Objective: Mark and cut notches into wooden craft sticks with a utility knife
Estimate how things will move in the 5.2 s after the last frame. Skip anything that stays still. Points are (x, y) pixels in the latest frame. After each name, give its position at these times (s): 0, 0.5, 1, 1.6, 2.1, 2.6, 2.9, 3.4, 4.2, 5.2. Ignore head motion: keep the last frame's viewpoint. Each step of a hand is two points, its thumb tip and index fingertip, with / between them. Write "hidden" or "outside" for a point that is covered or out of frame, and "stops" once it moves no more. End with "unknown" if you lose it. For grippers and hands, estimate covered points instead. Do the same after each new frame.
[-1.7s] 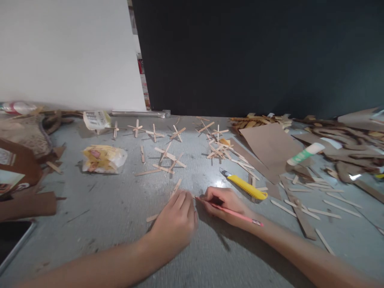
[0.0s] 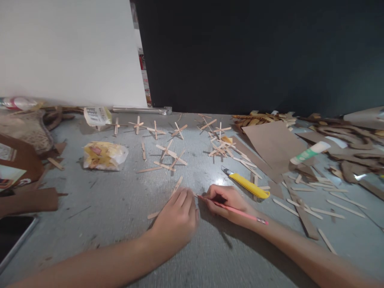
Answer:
pink pencil: (233, 210) (233, 210) (234, 210) (232, 209) (234, 209) (232, 209) (233, 210) (234, 208) (240, 202) (218, 209)
wooden craft stick: (196, 202) (196, 202) (196, 202) (196, 202) (196, 202) (196, 201) (196, 202) (196, 201) (196, 198) (195, 187)
left hand: (196, 210)/(194, 200) (196, 210)/(195, 200) (197, 210)/(194, 198) (196, 210)/(195, 200) (196, 210)/(194, 200) (195, 209)/(195, 200) (194, 210)/(194, 200) (196, 210)/(195, 199) (197, 206)/(196, 195) (181, 191)/(184, 194)
right hand: (203, 202)/(214, 208) (202, 202)/(213, 207) (203, 201)/(214, 207) (202, 202)/(214, 206) (203, 201)/(213, 207) (203, 203)/(213, 206) (203, 203)/(214, 206) (203, 200)/(213, 204) (209, 191)/(215, 196) (244, 191)/(242, 181)

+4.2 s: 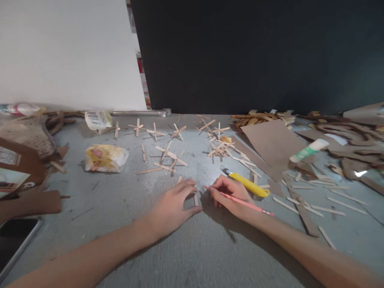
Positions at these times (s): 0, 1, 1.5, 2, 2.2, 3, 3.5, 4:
pink pencil: (239, 201) (220, 212) stops
yellow utility knife: (247, 183) (244, 183) (247, 185) (265, 210) (264, 223) (257, 236) (241, 236) (263, 220)
wooden craft stick: (196, 198) (195, 187) (189, 175) (214, 196) (227, 212) (198, 193) (197, 189) (198, 194)
left hand: (197, 206)/(196, 195) (181, 192)/(184, 194) (186, 185)/(190, 180) (206, 199)/(205, 197) (221, 210)/(218, 209) (210, 196)/(200, 185) (206, 203)/(193, 173) (204, 200)/(200, 184)
right hand: (208, 190)/(215, 195) (244, 190)/(242, 180) (253, 187)/(246, 183) (248, 211)/(249, 207) (241, 220)/(248, 220) (244, 229)/(241, 226) (237, 235)/(221, 202) (252, 217)/(239, 191)

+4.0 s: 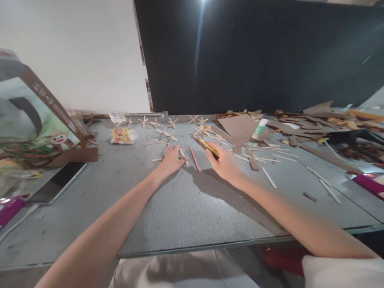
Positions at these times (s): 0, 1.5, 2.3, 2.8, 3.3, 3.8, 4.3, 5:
yellow utility knife: (211, 150) (196, 158) (189, 159) (184, 157) (188, 156) (199, 155) (188, 158) (189, 164)
wooden craft stick: (183, 156) (182, 161) (182, 160) (181, 159) (179, 159) (179, 150) (178, 152) (180, 157)
left hand: (187, 159)/(184, 150) (189, 164)/(183, 156) (188, 165)/(183, 157) (189, 164)/(182, 159) (186, 165)/(177, 153) (184, 157)/(180, 146) (184, 158)/(180, 149) (185, 165)/(183, 157)
right hand: (207, 151)/(204, 144) (194, 156)/(193, 163) (194, 157)/(196, 162) (188, 155)/(183, 151) (192, 153)/(193, 158) (197, 153)/(191, 151) (198, 168)/(189, 154) (201, 176)/(190, 159)

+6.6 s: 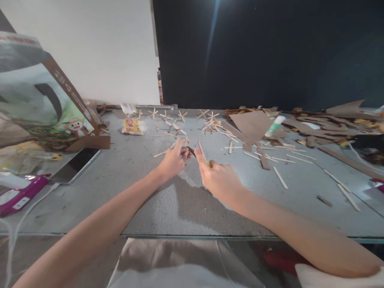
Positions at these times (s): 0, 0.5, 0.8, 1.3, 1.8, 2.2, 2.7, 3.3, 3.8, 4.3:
wooden craft stick: (187, 145) (185, 144) (186, 146) (185, 141) (186, 142) (185, 142) (181, 139) (184, 142) (183, 143) (181, 145)
left hand: (190, 155)/(189, 147) (190, 155)/(188, 146) (189, 154)/(188, 148) (190, 152)/(188, 145) (189, 152)/(188, 145) (187, 153)/(187, 145) (186, 148)/(187, 136) (189, 155)/(190, 147) (188, 159)/(188, 147) (184, 143)/(185, 146)
right hand: (207, 169)/(196, 150) (205, 168)/(196, 150) (204, 168)/(195, 151) (204, 168)/(194, 148) (205, 168)/(194, 148) (205, 168)/(194, 150) (200, 161)/(195, 150) (198, 162)/(196, 161) (195, 160)/(193, 163) (193, 157)/(192, 165)

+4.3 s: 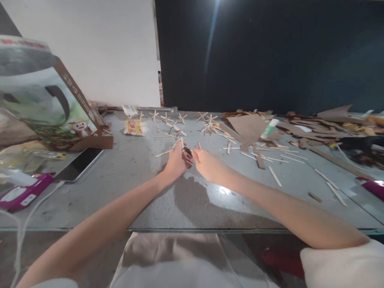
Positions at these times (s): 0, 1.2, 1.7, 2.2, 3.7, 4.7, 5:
yellow utility knife: (190, 153) (190, 157) (190, 157) (190, 157) (199, 157) (198, 157) (202, 153)
wooden craft stick: (182, 145) (183, 148) (182, 149) (183, 148) (187, 145) (189, 147) (163, 136)
left hand: (186, 143)/(187, 146) (192, 152)/(187, 150) (192, 161)/(186, 152) (192, 162)/(187, 152) (191, 151)/(193, 136) (186, 157)/(196, 144) (171, 144)/(171, 127)
right hand: (194, 156)/(193, 164) (192, 161)/(192, 166) (191, 167)/(191, 170) (189, 163)/(192, 168) (195, 157)/(196, 164) (197, 155)/(192, 161) (201, 156)/(197, 164)

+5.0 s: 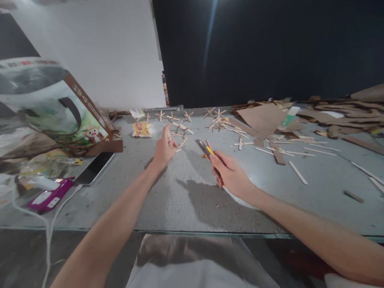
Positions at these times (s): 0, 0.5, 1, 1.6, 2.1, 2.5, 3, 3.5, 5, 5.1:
yellow utility knife: (209, 150) (212, 149) (213, 149) (229, 140) (220, 148) (221, 145) (220, 147) (221, 150) (221, 160) (221, 161)
wooden craft stick: (169, 136) (192, 133) (195, 132) (201, 155) (205, 148) (199, 141) (195, 149) (198, 154) (203, 162) (203, 163)
left hand: (178, 143)/(176, 126) (202, 139)/(193, 143) (206, 140)/(195, 139) (211, 155)/(203, 159) (211, 146)/(205, 153) (205, 146)/(200, 147) (196, 150)/(194, 153) (196, 158)/(197, 151) (203, 171)/(206, 156) (203, 171)/(206, 157)
right hand: (209, 154)/(205, 163) (210, 152)/(209, 158) (212, 152)/(210, 159) (215, 143)/(219, 146) (208, 148)/(216, 158) (211, 146)/(218, 157) (212, 152)/(218, 155) (219, 154)/(221, 157) unknown

